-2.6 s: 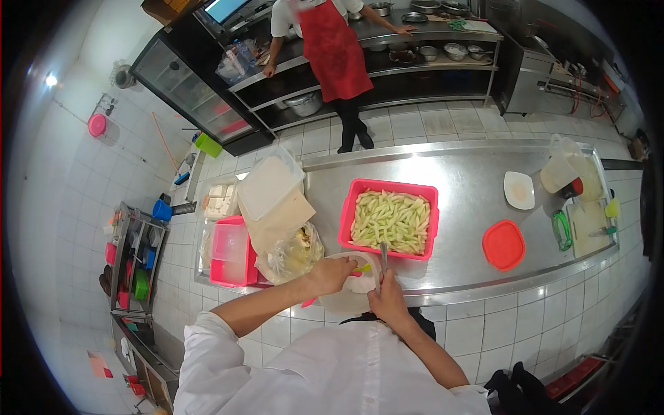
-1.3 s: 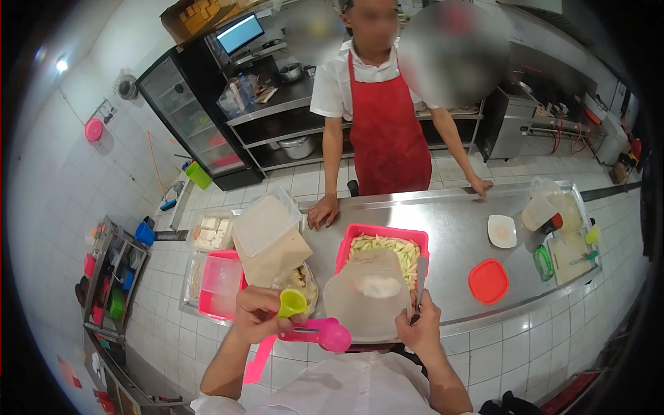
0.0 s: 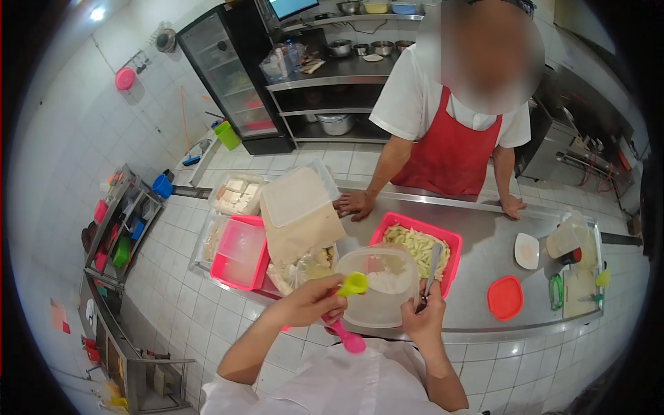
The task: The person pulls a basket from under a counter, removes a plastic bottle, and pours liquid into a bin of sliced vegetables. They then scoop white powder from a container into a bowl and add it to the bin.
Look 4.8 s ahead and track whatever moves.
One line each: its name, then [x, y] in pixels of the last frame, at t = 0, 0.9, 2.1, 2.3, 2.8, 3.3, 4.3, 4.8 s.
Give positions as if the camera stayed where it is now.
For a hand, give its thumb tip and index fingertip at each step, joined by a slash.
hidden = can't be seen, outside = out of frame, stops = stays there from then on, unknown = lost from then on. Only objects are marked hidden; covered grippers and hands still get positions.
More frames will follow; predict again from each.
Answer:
translucent container of white powder: [376, 287] [385, 295] [405, 287] [401, 296] [404, 316] [388, 320] [358, 298] [359, 297]
pink and yellow measuring spoon set: [340, 309] [387, 280] [389, 282] [388, 275] [380, 320] [343, 327] [325, 322] [329, 327]
metal spoon: [430, 276] [439, 279] [461, 278] [456, 280] [456, 290] [437, 288] [394, 278] [355, 310]
left hand: [343, 295]/[350, 297] [394, 288]/[395, 282] [413, 301]/[414, 298] [411, 303]/[410, 302] [394, 317]/[393, 316] [373, 323]/[377, 321] [335, 305]/[338, 306] [337, 309]/[340, 308]
right hand: [409, 298]/[417, 289] [416, 301]/[422, 291] [436, 298]/[440, 288] [433, 302]/[438, 292] [437, 317]/[439, 307] [421, 316]/[423, 303] [388, 290]/[393, 288] [369, 322]/[370, 320]

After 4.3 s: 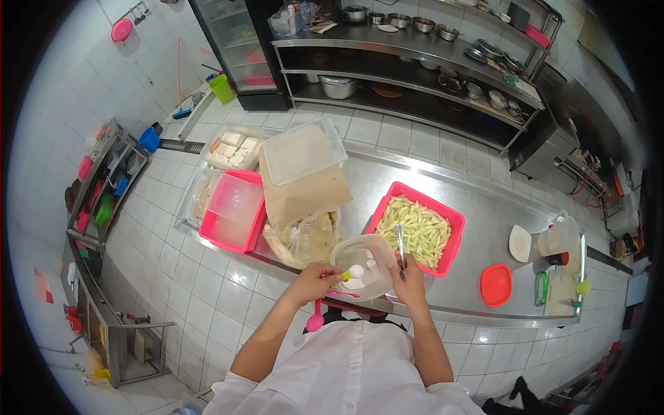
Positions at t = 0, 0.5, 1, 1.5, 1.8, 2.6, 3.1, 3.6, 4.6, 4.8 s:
pink and yellow measuring spoon set: [329, 292] [333, 298] [335, 299] [338, 300] [334, 305] [389, 226] [419, 216] [408, 201] [323, 276] [337, 286]
metal spoon: [400, 250] [363, 281] [358, 280] [360, 276] [364, 272] [453, 279] [471, 317] [471, 310] [425, 261] [392, 253]
left hand: [340, 274]/[343, 276] [343, 278]/[344, 278] [344, 280]/[344, 281] [348, 283]/[347, 281] [343, 288]/[343, 287] [402, 215]/[396, 217] [434, 206]/[430, 202] [402, 197]/[406, 193] [329, 267]/[330, 263] [342, 275]/[343, 270]
right hand: [394, 262]/[399, 260] [378, 295]/[379, 293] [369, 295]/[371, 292] [369, 290]/[371, 289] [373, 283]/[375, 284] [453, 289]/[446, 296] [467, 325]/[459, 329] [468, 319]/[460, 323] [428, 278]/[429, 277] [391, 269]/[399, 267]

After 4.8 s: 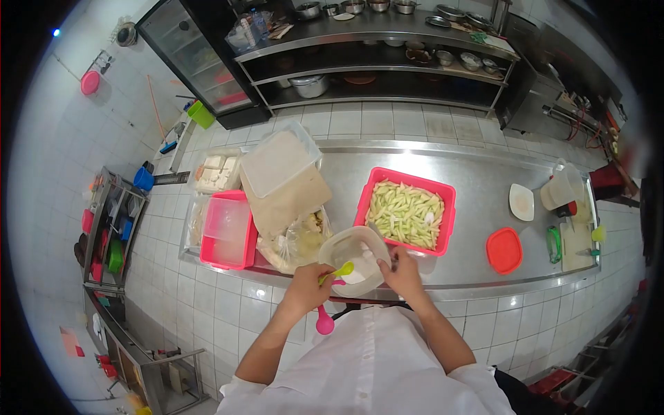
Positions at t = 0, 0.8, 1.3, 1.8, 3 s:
translucent container of white powder: [354, 261] [346, 263] [341, 254] [365, 238] [365, 276]
pink and yellow measuring spoon set: [329, 285] [253, 276] [319, 249] [342, 250] [333, 260]
metal spoon: [382, 242] [389, 237] [395, 218] [418, 228] [400, 232]
left hand: [331, 274]/[332, 269] [249, 275]/[249, 267] [355, 242]/[356, 233] [373, 250]/[373, 249] [373, 273]/[369, 271]
right hand: [384, 258]/[392, 254] [381, 263]/[382, 254] [387, 253]/[390, 246] [404, 255]/[410, 252] [402, 265]/[402, 259]

